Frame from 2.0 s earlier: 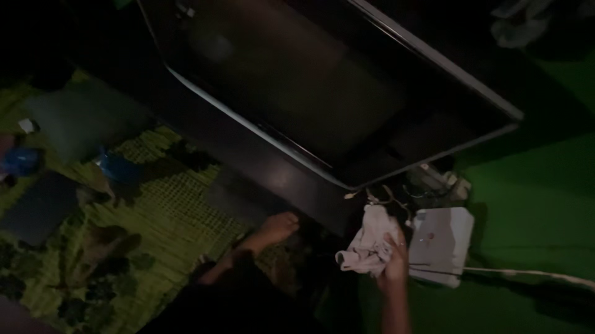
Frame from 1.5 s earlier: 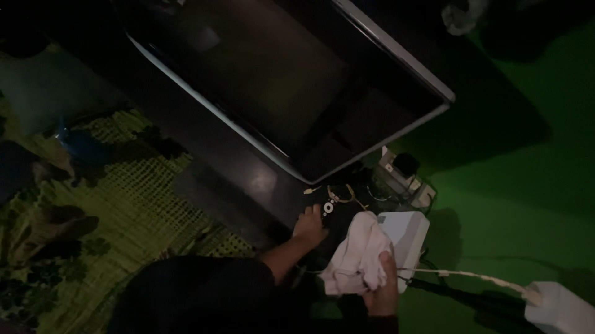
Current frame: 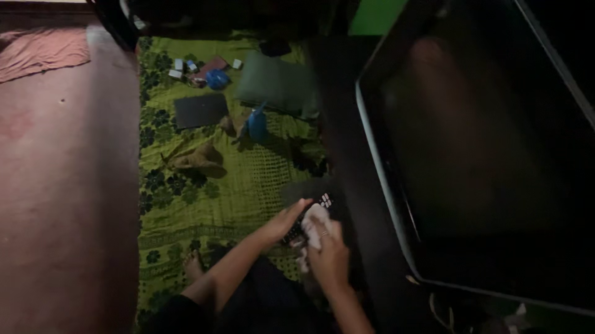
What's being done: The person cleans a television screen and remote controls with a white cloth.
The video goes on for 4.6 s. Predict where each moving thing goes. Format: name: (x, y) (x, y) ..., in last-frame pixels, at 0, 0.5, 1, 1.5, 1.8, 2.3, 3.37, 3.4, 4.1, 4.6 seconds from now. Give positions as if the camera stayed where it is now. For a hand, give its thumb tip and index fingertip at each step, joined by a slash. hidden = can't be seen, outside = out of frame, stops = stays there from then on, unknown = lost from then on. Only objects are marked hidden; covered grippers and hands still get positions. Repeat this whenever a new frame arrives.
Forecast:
white cloth: (315, 225) (278, 151) (217, 139) (239, 118) (240, 114) (236, 103) (166, 121) (166, 123) (160, 110) (187, 75)
black remote control: (306, 221) (254, 173) (230, 121) (226, 112) (230, 107) (231, 106) (172, 121) (171, 121) (171, 107) (177, 99)
left hand: (305, 200)/(311, 198) (246, 151)/(259, 162) (215, 112)/(230, 123) (219, 106)/(222, 108) (222, 100)/(220, 106) (213, 98)/(232, 101) (150, 113)/(175, 122) (147, 112)/(177, 122) (137, 98)/(176, 109) (145, 73)/(180, 87)
right hand: (316, 240)/(313, 215) (275, 162)/(277, 137) (218, 158)/(206, 129) (243, 134)/(229, 111) (246, 126)/(232, 113) (242, 117)/(225, 102) (184, 132)/(155, 116) (185, 138)/(153, 123) (179, 128)/(147, 112) (191, 86)/(180, 78)

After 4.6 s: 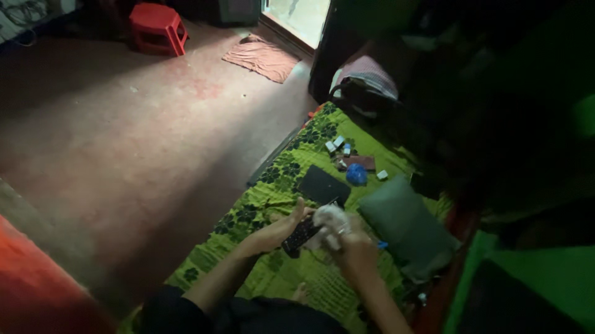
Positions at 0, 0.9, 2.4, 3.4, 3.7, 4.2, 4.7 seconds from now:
white cloth: (331, 224) (322, 250) (250, 275) (326, 227) (334, 220) (340, 220) (319, 233)
black remote control: (304, 233) (322, 227) (259, 233) (303, 229) (302, 229) (297, 222) (283, 229)
left hand: (298, 201)/(316, 212) (304, 211)/(322, 213) (241, 218)/(266, 227) (299, 207)/(308, 207) (298, 209)/(312, 216) (295, 219)/(303, 208) (281, 236)/(292, 208)
right hand: (326, 237)/(323, 220) (319, 268)/(311, 244) (252, 300)/(242, 274) (333, 238)/(325, 216) (334, 229)/(330, 205) (334, 227)/(331, 208) (329, 219)/(324, 208)

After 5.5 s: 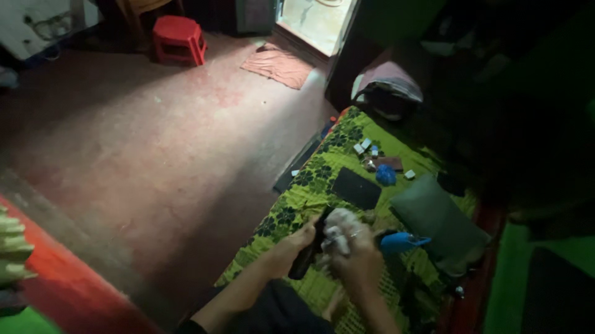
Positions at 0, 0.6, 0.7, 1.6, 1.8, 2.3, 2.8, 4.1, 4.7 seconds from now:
white cloth: (339, 234) (322, 251) (313, 280) (391, 245) (391, 244) (405, 246) (375, 268) outside outside
black remote control: (311, 244) (318, 235) (320, 234) (378, 229) (379, 236) (385, 239) (339, 238) outside outside
left hand: (313, 224)/(325, 215) (309, 210)/(329, 215) (313, 210)/(323, 213) (376, 209)/(388, 217) (381, 215)/(397, 230) (386, 214)/(400, 221) (329, 217)/(348, 223) outside outside
right hand: (332, 241)/(338, 219) (317, 277)/(326, 244) (315, 294)/(316, 264) (390, 273)/(384, 244) (390, 257)/(385, 237) (404, 262)/(401, 235) (368, 291)/(365, 258) outside outside

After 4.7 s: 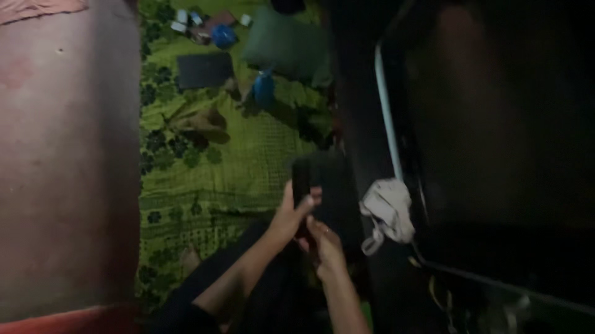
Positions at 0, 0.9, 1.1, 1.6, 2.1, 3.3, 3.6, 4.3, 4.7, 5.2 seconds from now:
black remote control: (302, 198) (179, 140) (186, 135) (217, 137) (272, 146) (210, 80) (201, 64) (213, 29) (222, 6) (231, 11)
black battery cover: hidden (200, 162) (208, 157) (285, 148) (316, 157) (250, 95) (240, 75) (260, 31) (264, 13) (290, 17)
left hand: (312, 194)/(306, 176) (182, 132)/(179, 126) (182, 130)/(187, 128) (232, 146)/(209, 123) (269, 138)/(257, 144) (193, 75)/(207, 73) (188, 54)/(208, 63) (201, 14)/(216, 20) (210, 0)/(223, 3) (220, 1)/(234, 12)
right hand: (310, 216)/(305, 226) (189, 172)/(201, 157) (199, 167)/(211, 155) (285, 149)/(285, 147) (296, 154)/(308, 165) (230, 107)/(248, 103) (217, 75)/(233, 82) (238, 32)/(250, 43) (241, 16)/(261, 23) (272, 22)/(284, 21)

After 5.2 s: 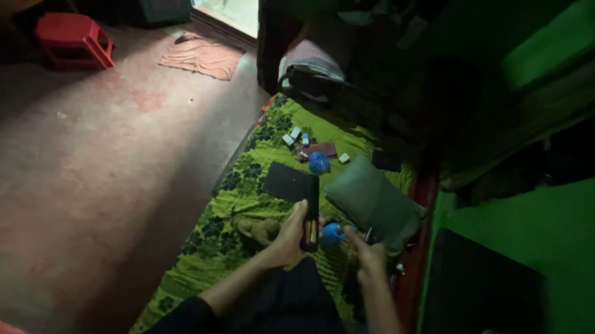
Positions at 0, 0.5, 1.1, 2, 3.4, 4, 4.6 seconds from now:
black remote control: (311, 212) (270, 235) (262, 286) outside (282, 291) (284, 327) outside
black battery cover: (368, 236) (305, 249) (264, 328) outside (274, 319) outside outside
left hand: (305, 201)/(314, 212) (287, 245)/(277, 227) (266, 306)/(276, 272) outside (275, 284)/(290, 291) outside/(288, 300) outside
right hand: (347, 230)/(361, 236) (303, 258)/(306, 252) outside/(278, 300) outside (279, 332)/(285, 320) outside outside

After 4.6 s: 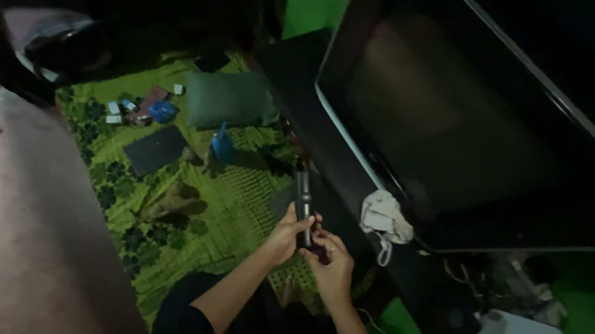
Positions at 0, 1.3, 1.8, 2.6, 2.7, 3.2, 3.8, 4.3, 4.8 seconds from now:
white cloth: (385, 218) (385, 218) (385, 218) (385, 218) (385, 218) (385, 218) (374, 231) outside outside
black remote control: (304, 209) (250, 167) (235, 154) (359, 258) (386, 280) (454, 320) outside outside (430, 316)
black battery cover: (306, 236) (264, 200) (249, 191) hidden hidden hidden hidden hidden hidden
left hand: (313, 217)/(309, 205) (247, 165)/(272, 176) (256, 174)/(242, 159) (358, 265)/(341, 246) (377, 287)/(366, 270) (395, 326)/(390, 310) (378, 280)/(378, 250) outside outside/(427, 320)
right hand: (305, 250)/(313, 237) (259, 210)/(271, 203) (248, 201)/(256, 191) (335, 285)/(354, 270) (358, 301)/(376, 288) (423, 310)/(450, 306) outside outside outside

